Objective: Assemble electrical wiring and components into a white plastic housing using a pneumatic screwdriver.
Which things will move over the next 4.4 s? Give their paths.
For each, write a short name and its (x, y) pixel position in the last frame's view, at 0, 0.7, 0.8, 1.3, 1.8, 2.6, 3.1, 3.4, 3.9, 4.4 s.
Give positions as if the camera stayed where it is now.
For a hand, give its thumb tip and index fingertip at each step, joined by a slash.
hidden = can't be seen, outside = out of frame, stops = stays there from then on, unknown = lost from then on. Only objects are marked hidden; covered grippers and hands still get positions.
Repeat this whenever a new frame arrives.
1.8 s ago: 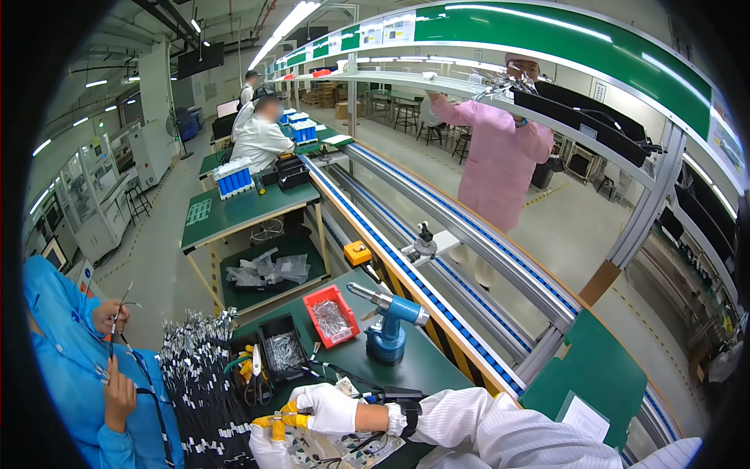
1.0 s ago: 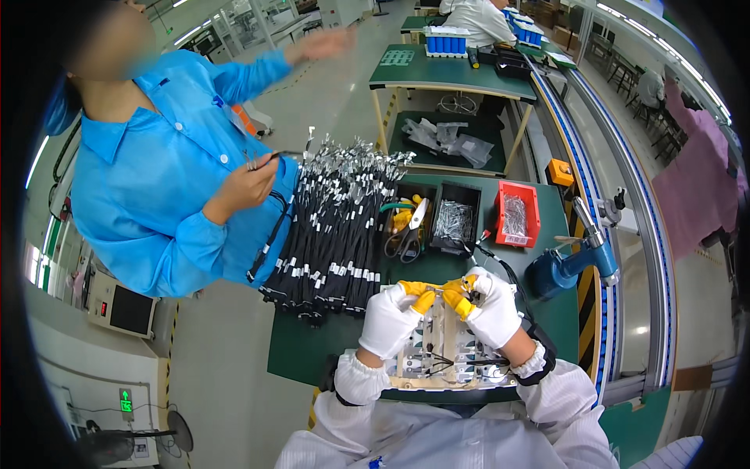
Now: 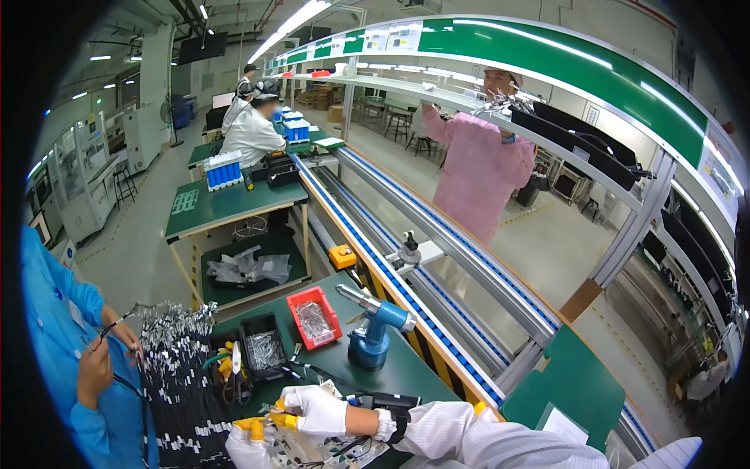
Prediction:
black wire harness with metal terminals: (285, 412) (283, 412) (283, 414) (286, 414) (287, 414) (288, 429) (295, 421) (295, 421) (286, 422) (285, 425)
left hand: (254, 422)/(258, 425) (254, 424)/(256, 426) (256, 425)/(259, 427) (255, 424)/(257, 425) (261, 428)/(262, 427) (328, 464)/(306, 467) (319, 454)/(313, 453) (318, 453)/(312, 453) (315, 452)/(311, 452) (313, 463)/(306, 462)
right hand: (288, 423)/(282, 415) (293, 419)/(287, 417) (294, 424)/(287, 421) (295, 419)/(289, 419) (292, 421)/(288, 419) (296, 432)/(303, 426) (302, 433)/(302, 422) (302, 433)/(303, 423) (291, 427)/(290, 417) (284, 433)/(287, 424)

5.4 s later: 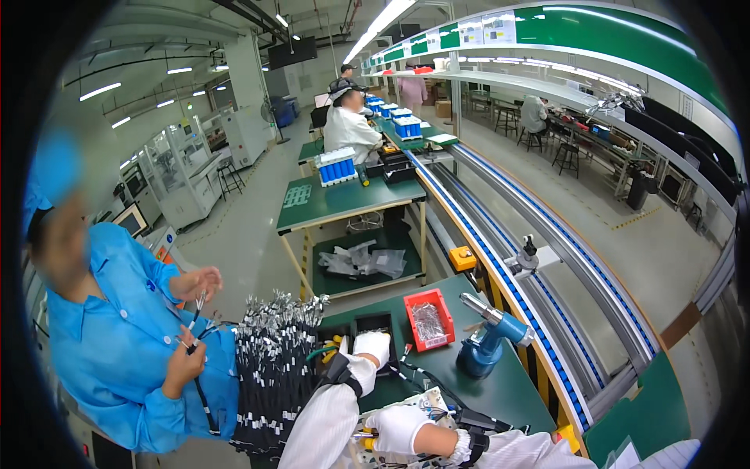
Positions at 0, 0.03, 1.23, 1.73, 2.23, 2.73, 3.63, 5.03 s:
blue cordless rivet gun: (492, 335) (492, 335) (492, 335) (492, 335) (492, 335) (492, 335) (492, 335) (408, 417)
left hand: (384, 350)/(382, 345) (383, 350)/(382, 345) (336, 415)/(334, 405) (339, 452)/(337, 449) (346, 449)/(344, 442) (351, 447)/(351, 437) (342, 451)/(340, 441) (384, 456)/(372, 447)
right hand: (368, 443)/(374, 436) (367, 444)/(373, 436) (372, 439)/(377, 430) (370, 441)/(374, 433) (373, 441)/(375, 432) (372, 441)/(373, 430) (375, 443)/(369, 431) (414, 436)/(419, 423)

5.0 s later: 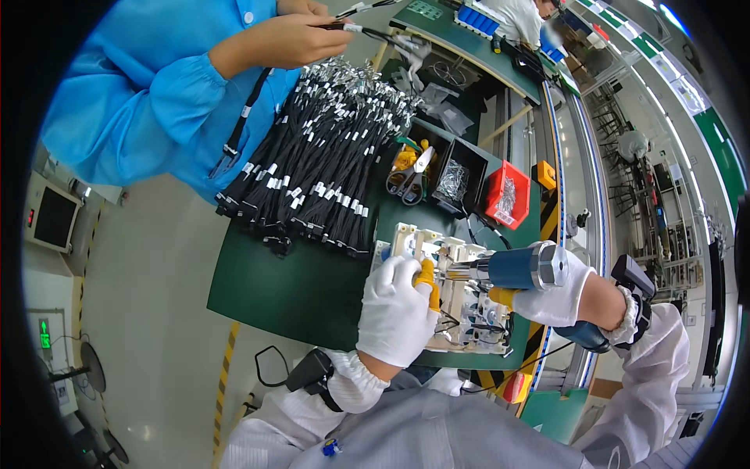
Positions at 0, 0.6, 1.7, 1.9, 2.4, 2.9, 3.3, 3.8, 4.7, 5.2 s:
blue cordless rivet gun: (530, 274) (514, 266) (537, 205) (534, 207) (537, 208) (563, 278) (560, 280) (569, 260) stops
black wire harness with metal terminals: (445, 274) (440, 277) (439, 269) (433, 268) (422, 263) (433, 265) (427, 270) (427, 270) (431, 271) (440, 263)
left hand: (427, 300)/(422, 282) (428, 305)/(420, 292) (410, 284)/(412, 264) (410, 285)/(414, 265) (391, 268)/(390, 246) (411, 274)/(417, 264) (409, 270)/(406, 256) (408, 250)/(400, 245) (404, 265)/(399, 255) (419, 242)/(420, 232)
right hand: (499, 297)/(506, 286) (495, 290)/(491, 281) (521, 201)/(521, 198) (521, 202)/(522, 199) (524, 205)/(525, 198) (550, 269)/(548, 256) (552, 262)/(555, 261) (522, 284)/(530, 273) (450, 271)/(443, 259) (451, 270)/(450, 262)

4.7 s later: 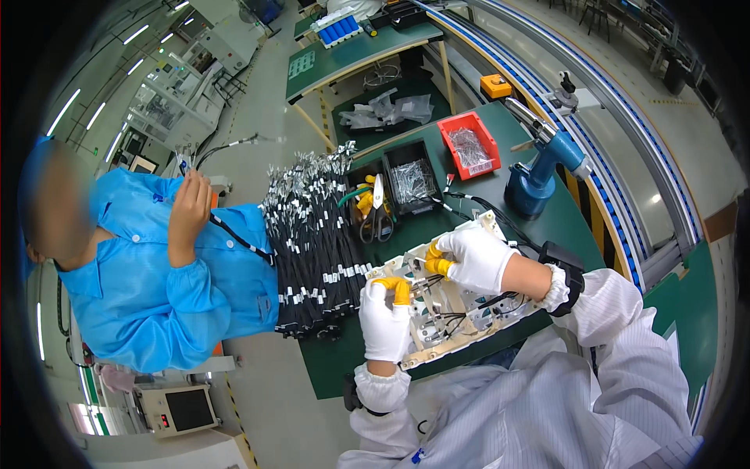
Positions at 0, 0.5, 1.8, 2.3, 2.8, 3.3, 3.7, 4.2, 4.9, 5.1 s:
black wire harness with metal terminals: (431, 278) (426, 270) (417, 263) (410, 269) (417, 259) (408, 257) (406, 262) (407, 258) (412, 258) (418, 263)
left hand: (406, 290)/(397, 285) (396, 270)/(392, 261) (400, 266)/(393, 260) (386, 284)/(395, 276) (384, 264)/(372, 252) (404, 272)/(402, 261) (400, 272)/(397, 264) (400, 271)/(401, 261) (400, 269)/(402, 261) (412, 183)/(410, 175)
right hand: (444, 268)/(435, 261) (439, 269)/(435, 262) (427, 275)/(422, 267) (424, 276)/(420, 267) (433, 265)/(423, 261) (433, 264)/(422, 256) (427, 282)/(421, 269) (422, 277)/(424, 264) stops

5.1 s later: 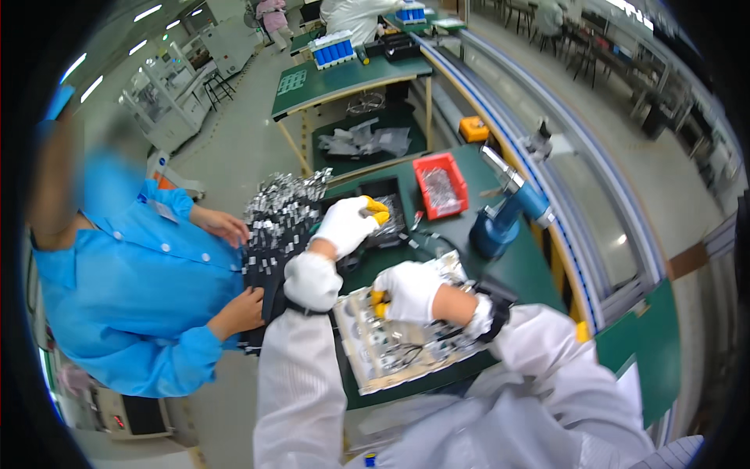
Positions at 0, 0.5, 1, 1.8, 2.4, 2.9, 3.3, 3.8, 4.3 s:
blue cordless rivet gun: (516, 206) (516, 206) (516, 206) (516, 206) (516, 206) (516, 206) (516, 206) (516, 206) (478, 203)
black wire harness with metal terminals: (380, 299) (387, 300) (383, 309) (374, 306) (373, 304) (366, 306) (373, 307) (387, 307) (399, 306)
left hand: (381, 224)/(380, 216) (388, 221)/(388, 220) (381, 213)/(378, 205) (316, 333)/(315, 324) (332, 323)/(325, 313) (349, 316)/(344, 308) (356, 321)/(351, 313) (383, 331)/(369, 328) (390, 331)/(380, 328)

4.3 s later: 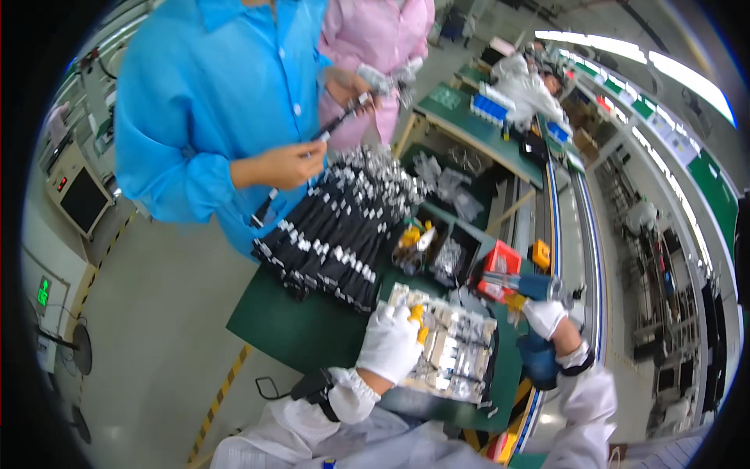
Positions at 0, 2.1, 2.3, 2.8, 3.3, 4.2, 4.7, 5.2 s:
blue cordless rivet gun: (537, 299) (461, 296) (525, 290) (525, 285) (516, 282) (527, 352) (522, 307) (513, 313)
black wire harness with metal terminals: (434, 325) (417, 322) (426, 322) (414, 318) stops
left hand: (411, 337)/(404, 330) (402, 332)/(394, 314) (404, 332)/(397, 312) (398, 308)/(394, 302) (399, 308)/(395, 305) (408, 308)/(409, 304) (415, 309)/(413, 292) (415, 314)/(416, 280)
right hand: (510, 299)/(502, 299) (449, 322)/(455, 313) (502, 296)/(503, 297) (521, 276)/(515, 281) (513, 280)/(514, 278) (529, 344)/(531, 332) (518, 298)/(517, 292) (540, 326)/(557, 330)

